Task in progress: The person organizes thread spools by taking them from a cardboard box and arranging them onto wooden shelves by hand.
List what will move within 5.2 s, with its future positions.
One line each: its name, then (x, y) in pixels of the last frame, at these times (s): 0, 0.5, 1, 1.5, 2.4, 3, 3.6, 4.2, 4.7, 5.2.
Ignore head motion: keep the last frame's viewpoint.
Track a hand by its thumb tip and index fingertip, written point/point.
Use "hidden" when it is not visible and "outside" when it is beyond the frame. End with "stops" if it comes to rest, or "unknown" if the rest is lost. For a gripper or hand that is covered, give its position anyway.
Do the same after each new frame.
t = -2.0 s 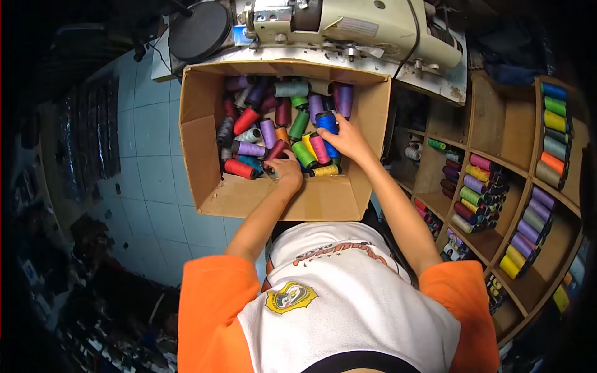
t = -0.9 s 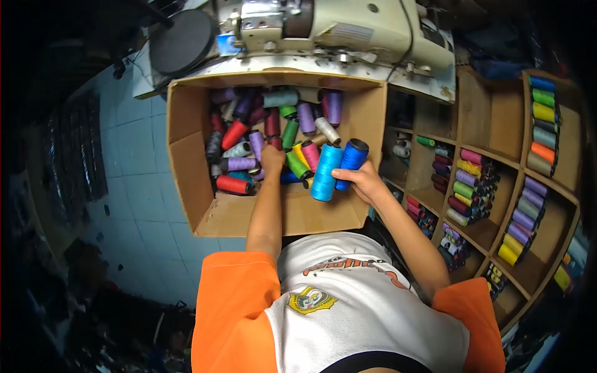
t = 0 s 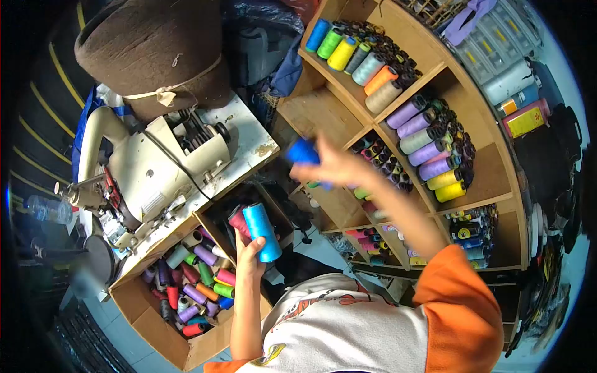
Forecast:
royal blue thread spool: (305, 157) (363, 85) (366, 84) stops
turquoise thread spool: (262, 232) (268, 226) (267, 216) (338, 130) (354, 76) (356, 78) (356, 78) hidden hidden hidden
maroon thread spool: (240, 221) (251, 213) (249, 202) (293, 183) (269, 207) (314, 213) (317, 222) (333, 195) (333, 181) (330, 180)
left hand: (263, 240)/(251, 215) (271, 233)/(265, 208) (273, 223)/(260, 196) (310, 193)/(284, 168) (277, 209)/(257, 194) (298, 232)/(280, 207) (308, 238)/(304, 217) (211, 307)/(208, 296) (210, 317)/(208, 306) (206, 317)/(205, 306)
right hand: (295, 173)/(315, 145) (377, 82)/(369, 72) (356, 88)/(349, 68) (350, 116)/(344, 103) (339, 67)/(339, 57) (322, 219)/(317, 199) (324, 224)/(323, 210) (340, 193)/(347, 187) (341, 177)/(347, 173) (336, 178)/(342, 170)

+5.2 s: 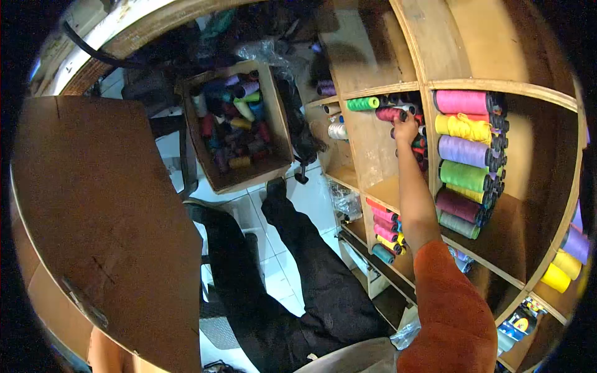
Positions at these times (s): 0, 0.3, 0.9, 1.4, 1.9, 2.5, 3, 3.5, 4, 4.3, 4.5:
lavender thread spool: (81, 275) (80, 275) hidden (378, 180) (400, 130) (397, 125) stops
pink thread spool: (130, 252) (130, 252) (130, 252) hidden hidden (143, 342) (363, 197) (403, 140) stops
right hand: (393, 116)/(405, 111) (395, 126)/(405, 123) unknown

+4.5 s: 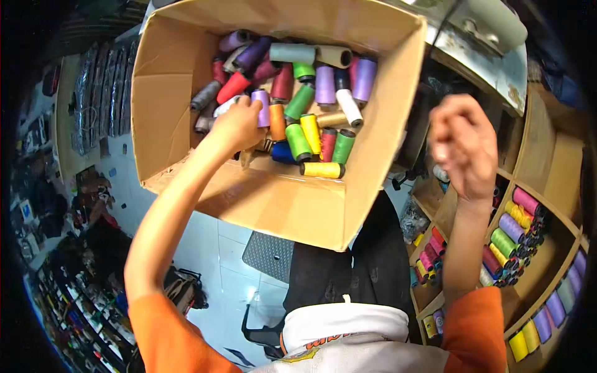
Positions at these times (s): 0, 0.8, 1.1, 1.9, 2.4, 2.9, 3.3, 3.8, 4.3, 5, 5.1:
lime green thread spool: (298, 142) (293, 133) (290, 131) (373, 176) (464, 223) (468, 217) (473, 215) (479, 209) stops
yellow thread spool with green core: (311, 133) (306, 122) (304, 122) (299, 118) (449, 246) (439, 233) (439, 229) (439, 217) (460, 229) (456, 208) (455, 210)
lavender thread spool: (279, 115) (237, 94) (187, 89) (375, 159) (465, 213) (445, 208) (442, 207) (443, 199) (425, 199) (413, 196) (414, 197)
red thread spool: (271, 141) (229, 129) (187, 120) (297, 198) (447, 249) (430, 236) (428, 233) (428, 220) (408, 218) (393, 216) (395, 217)
left hand: (260, 129)/(257, 107) (249, 128)/(248, 93) (210, 110)/(213, 91) (313, 169)/(296, 90) (447, 263)/(443, 209) (430, 251)/(419, 212) (430, 246)/(420, 211) (431, 230)/(427, 198) (410, 227)/(406, 196) (394, 224)/(390, 193) (394, 224)/(390, 192)
right hand: (458, 122)/(441, 108) (284, 147)/(318, 127) (286, 142)/(316, 125) (347, 232)/(323, 153) (463, 217)/(464, 217) (467, 219)/(472, 225) (474, 213)/(479, 221) (443, 216)/(440, 202) (467, 228)/(469, 229) (450, 209)/(464, 208) (448, 216)/(458, 215)

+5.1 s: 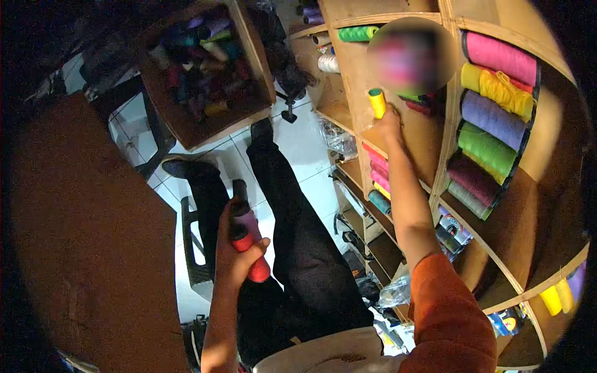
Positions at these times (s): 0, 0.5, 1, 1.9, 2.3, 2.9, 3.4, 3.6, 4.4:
yellow thread spool with green core: (377, 103) (406, 119) (413, 109) (419, 114) (419, 114) (419, 114) (419, 114) (419, 114) hidden
lavender thread spool: (245, 218) (241, 216) (234, 223) (315, 213) (334, 149) (404, 116) stops
red thread spool: (250, 255) (247, 251) (240, 255) (288, 232) (277, 213) (250, 221) (293, 209) (310, 210) (406, 104)
left hand: (268, 245)/(234, 202) (264, 246)/(234, 205) (258, 247)/(222, 207) (305, 225)/(291, 180) (298, 218)/(277, 173) (272, 226)/(257, 192) (301, 218)/(267, 157) (315, 223)/(284, 154) (279, 251)/(251, 206)
right hand: (373, 117)/(386, 106) (408, 120)/(415, 125) (420, 105)/(428, 106) (327, 227)/(318, 184) (354, 154)/(355, 143) (413, 112)/(420, 114) (316, 187)/(313, 174) (311, 213)/(310, 194) (410, 104)/(420, 102)

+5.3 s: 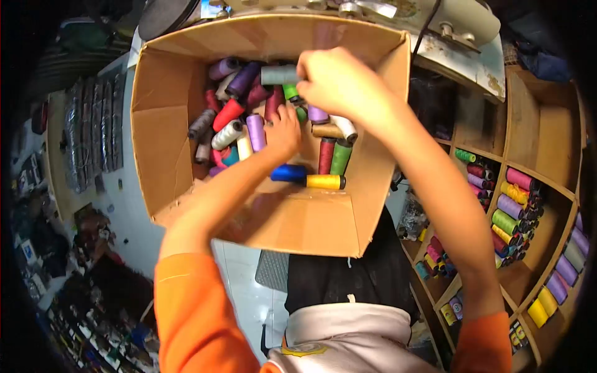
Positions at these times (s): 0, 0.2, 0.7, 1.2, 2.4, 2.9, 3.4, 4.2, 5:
lavender thread spool: (318, 114) (318, 114) (312, 91) (307, 106) (483, 231) (482, 202) (475, 167) (484, 167) (484, 167)
navy thread spool: hidden hidden hidden hidden (473, 198) (469, 202) (441, 210) (458, 194) (467, 164)
maroon thread spool: (274, 104) (274, 104) (269, 88) hidden (492, 189) (492, 192) (454, 199) (457, 187) (434, 194)
green thread spool: (301, 114) (301, 114) (295, 109) (281, 120) (433, 217) (463, 230) (451, 222) (434, 213) (422, 214)
left hand: (295, 139)/(285, 111) (292, 118)/(281, 96) (299, 117)/(265, 97) (291, 115)/(266, 103) (448, 224)/(435, 188) (448, 219)/(451, 182) (426, 220)/(424, 191) (431, 214)/(421, 190) (409, 214)/(401, 197)
right hand: (309, 88)/(310, 79) (320, 100)/(319, 93) (307, 105)/(336, 87) (300, 107)/(334, 102) (463, 259)/(468, 224) (477, 204)/(480, 196) (468, 165)/(480, 165) (444, 206)/(443, 200) (456, 163)/(462, 169)

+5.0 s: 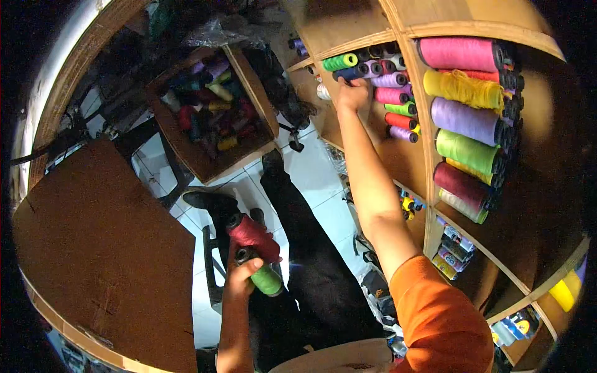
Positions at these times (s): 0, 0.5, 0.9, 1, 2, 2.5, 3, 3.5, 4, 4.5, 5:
maroon thread spool: (254, 237) (268, 220) (315, 161) (370, 112) (376, 82) (376, 82) (376, 82) hidden hidden hidden hidden
green thread spool: (260, 273) (268, 259) (275, 258) (280, 262) (292, 264) (355, 134) (362, 86) (353, 92) stops
white thread spool: (113, 263) (113, 263) (113, 263) (113, 263) (113, 263) (113, 263) (113, 263) (113, 263) (149, 215) (151, 205) (105, 290)
golden brown thread spool: (136, 229) (136, 229) (136, 229) (136, 229) (136, 229) (136, 229) (136, 229) (136, 229) (126, 250) (115, 275) (106, 302)
left hand: (257, 263)/(250, 226) (272, 244)/(267, 205) (291, 244)/(276, 196) (300, 253)/(294, 205) (309, 245)/(302, 211) (310, 222)/(259, 185) (289, 249)/(249, 220) (86, 369)/(76, 353) (151, 246)/(125, 222) (139, 232)/(134, 216) (110, 323)/(94, 297)
right hand: (337, 79)/(351, 82) (301, 149)/(297, 147) (331, 161)/(337, 157) (372, 117)/(378, 113) (347, 143)/(346, 137) (345, 143)/(354, 135) (351, 89)/(365, 96) (294, 149)/(294, 152) (228, 211)/(230, 206) (224, 230)/(222, 222) (54, 312)/(46, 298)

